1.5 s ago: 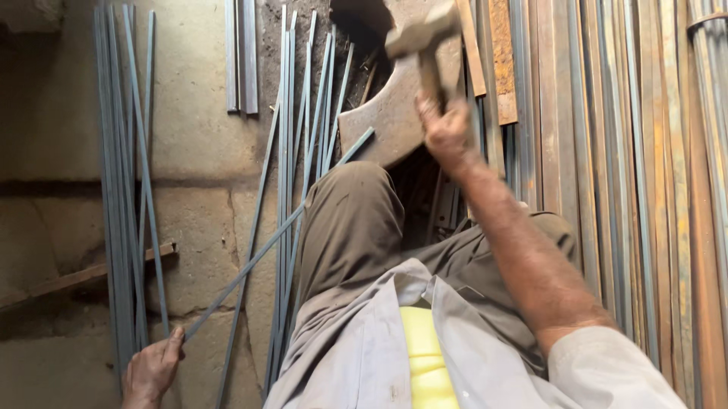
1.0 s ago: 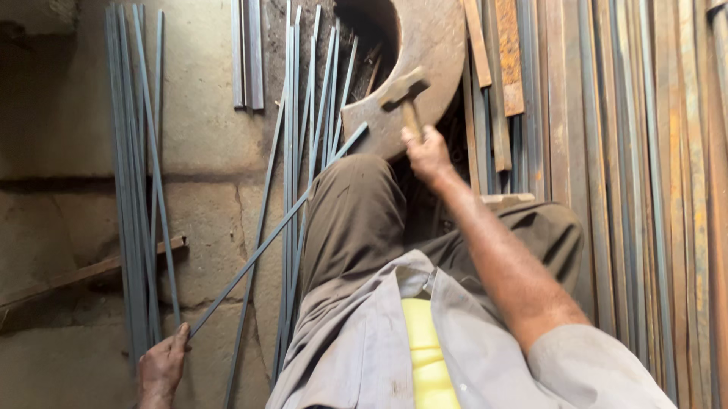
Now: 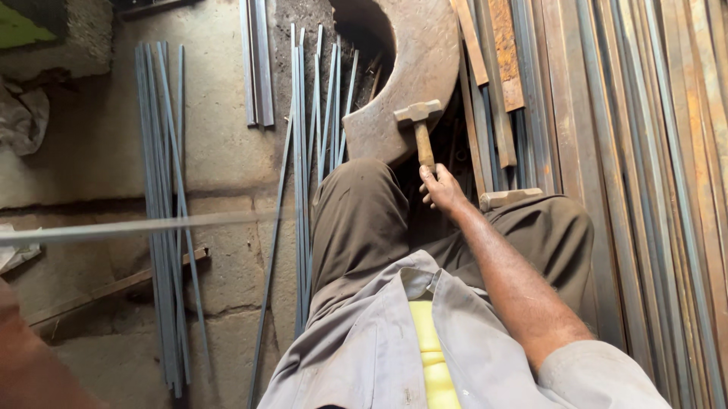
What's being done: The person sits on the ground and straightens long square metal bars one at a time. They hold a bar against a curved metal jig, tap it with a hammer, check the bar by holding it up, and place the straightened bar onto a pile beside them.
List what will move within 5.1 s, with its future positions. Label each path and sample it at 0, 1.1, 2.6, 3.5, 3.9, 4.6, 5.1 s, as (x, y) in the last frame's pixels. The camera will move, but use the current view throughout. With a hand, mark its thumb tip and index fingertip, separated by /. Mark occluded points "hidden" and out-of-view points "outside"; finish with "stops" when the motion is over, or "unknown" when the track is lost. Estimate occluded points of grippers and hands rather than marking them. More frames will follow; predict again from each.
small sledge hammer with wooden handle: (421, 128) (415, 126) (358, 83) (375, 109) (428, 120) (434, 120) (431, 113)
long blue-grey square metal bar: (125, 229) (302, 268) (294, 269) (301, 266) (332, 216) (348, 144) (361, 109)
left hand: outside (265, 313)/(285, 316) (264, 319)/(259, 333) (262, 315)/(270, 349) (307, 250)/(314, 279) (316, 249)/(310, 243) (310, 205)/(312, 212)
right hand: (423, 167)/(425, 177) (429, 168)/(429, 178) (378, 124)/(391, 127) (382, 135)/(396, 129) (430, 140)/(435, 155) (432, 171)/(447, 151) (440, 231)/(447, 211)

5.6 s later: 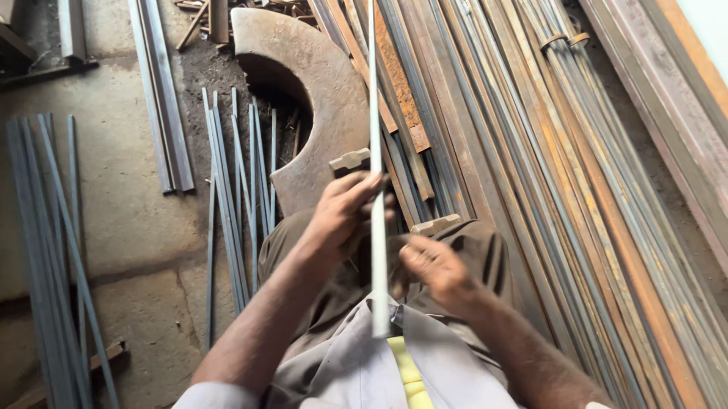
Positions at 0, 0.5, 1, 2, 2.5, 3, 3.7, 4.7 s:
small sledge hammer with wooden handle: (354, 165) (354, 165) (354, 165) (363, 177) (355, 133) (331, 94) (343, 69) (346, 170)
long blue-grey square metal bar: (377, 159) (436, 110) (448, 104) (287, 195) (293, 204) (290, 210) (283, 236) (298, 165)
left hand: (374, 176)/(386, 181) (416, 97)/(441, 107) (421, 87)/(440, 114) (242, 296)/(246, 311) (245, 313)/(249, 329) (246, 320)/(247, 329) (228, 374)/(227, 384) (245, 298)/(249, 299)
right hand: (406, 252)/(381, 247) (495, 173)/(432, 175) (502, 170)/(468, 201) (369, 203)/(377, 189) (351, 147)/(352, 157) (331, 116)/(343, 107) (338, 106)/(347, 106) (379, 245)/(380, 237)

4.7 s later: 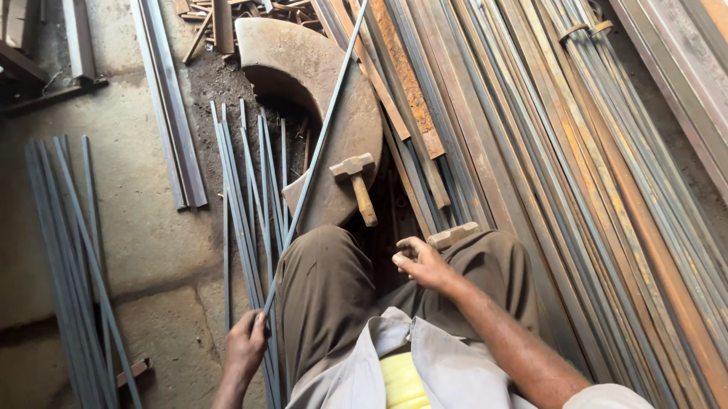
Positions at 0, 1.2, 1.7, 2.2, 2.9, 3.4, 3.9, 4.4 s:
small sledge hammer with wooden handle: (358, 183) (358, 183) (358, 183) (358, 183) (366, 89) (357, 186) (355, 190) (354, 204)
long blue-grey square metal bar: (309, 176) (475, 171) (404, 166) (304, 200) (302, 209) (303, 201) (319, 155) (456, 175)
left hand: (263, 314)/(267, 314) (454, 174)/(484, 169) (386, 130)/(409, 134) (270, 274)/(269, 288) (268, 282)/(269, 291) (256, 306)/(256, 319) (281, 272)/(287, 274) (446, 176)/(468, 182)
right hand: (395, 257)/(396, 247) (566, 302)/(487, 312) (432, 330)/(407, 350) (370, 222)/(380, 198) (359, 133)/(369, 131) (354, 206)/(365, 212) (378, 222)/(385, 206) (528, 292)/(457, 283)

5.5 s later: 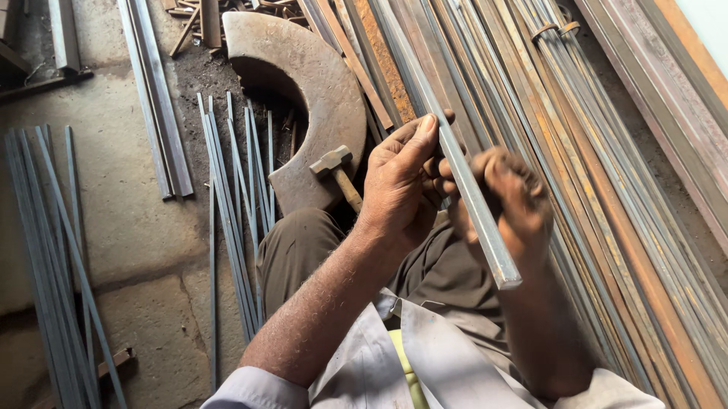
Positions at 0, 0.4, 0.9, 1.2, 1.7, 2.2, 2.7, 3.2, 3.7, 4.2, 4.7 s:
small sledge hammer with wooden handle: (339, 174) (339, 174) (339, 174) (336, 171) (323, 146) (321, 110) (325, 119) (338, 172) stops
long blue-grey square metal bar: (441, 125) (436, 120) (305, 200) (289, 196) (296, 174) (297, 175) (295, 180) (303, 142) (387, 154) (451, 128) (451, 127)
left hand: (424, 122)/(450, 118) (424, 124)/(446, 125) (289, 245)/(300, 247) (267, 243)/(272, 248) (282, 203)/(284, 215) (279, 206)/(282, 215) (271, 234)/(272, 239) (257, 273)/(263, 283) (379, 170)/(400, 168) (433, 130)/(458, 136) (429, 128)/(455, 121)
right hand: (502, 162)/(460, 166) (435, 97)/(417, 93) (317, 190)/(315, 192) (347, 193)/(357, 173) (337, 161)/(340, 173) (331, 141)/(346, 128) (329, 152)/(338, 151) (346, 192)/(358, 183) (438, 242)/(410, 263) (520, 220)/(453, 216) (523, 221)/(452, 216)

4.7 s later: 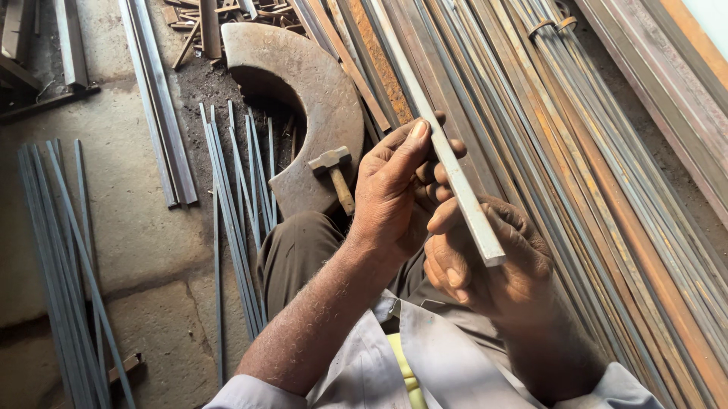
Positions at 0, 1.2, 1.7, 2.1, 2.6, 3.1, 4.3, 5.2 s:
small sledge hammer with wooden handle: (336, 174) (336, 174) (336, 174) (336, 174) (336, 174) (336, 174) (318, 122) (341, 169)
long blue-grey square metal bar: (433, 125) (469, 136) (536, 131) (543, 131) (332, 252) (242, 285) (279, 259) (276, 207)
left hand: (414, 128)/(440, 119) (444, 141)/(459, 145) (491, 140)/(515, 99) (530, 121)/(526, 117) (360, 250)/(346, 253) (225, 312)/(227, 319) (252, 323)/(260, 333) (253, 281)/(259, 295)
right hand: (506, 216)/(436, 212) (479, 163)/(501, 165) outside unknown

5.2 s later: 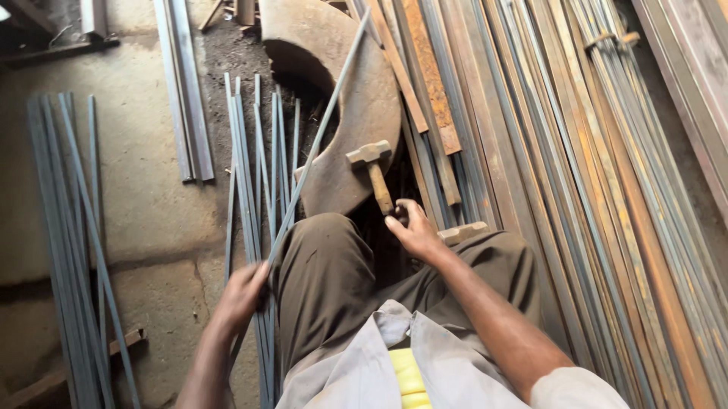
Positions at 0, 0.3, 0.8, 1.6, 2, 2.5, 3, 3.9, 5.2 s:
long blue-grey square metal bar: (296, 195) (302, 177) (337, 160) (497, 149) (504, 151) (513, 155) (511, 157) (311, 191) (66, 379)
left hand: (265, 269)/(269, 283) (256, 307)/(249, 294) (338, 176)/(338, 181) (476, 132)/(496, 127) (477, 131)/(504, 120) (480, 129)/(500, 133) (478, 122)/(493, 133) (284, 371)/(279, 369) outside
right hand: (388, 219)/(399, 203) (385, 261)/(387, 247) (393, 276)/(383, 270) (548, 216)/(485, 216) (567, 203)/(495, 211) (561, 211)/(509, 216) (564, 217)/(507, 241) (305, 186)/(306, 178) (283, 292)/(269, 277)

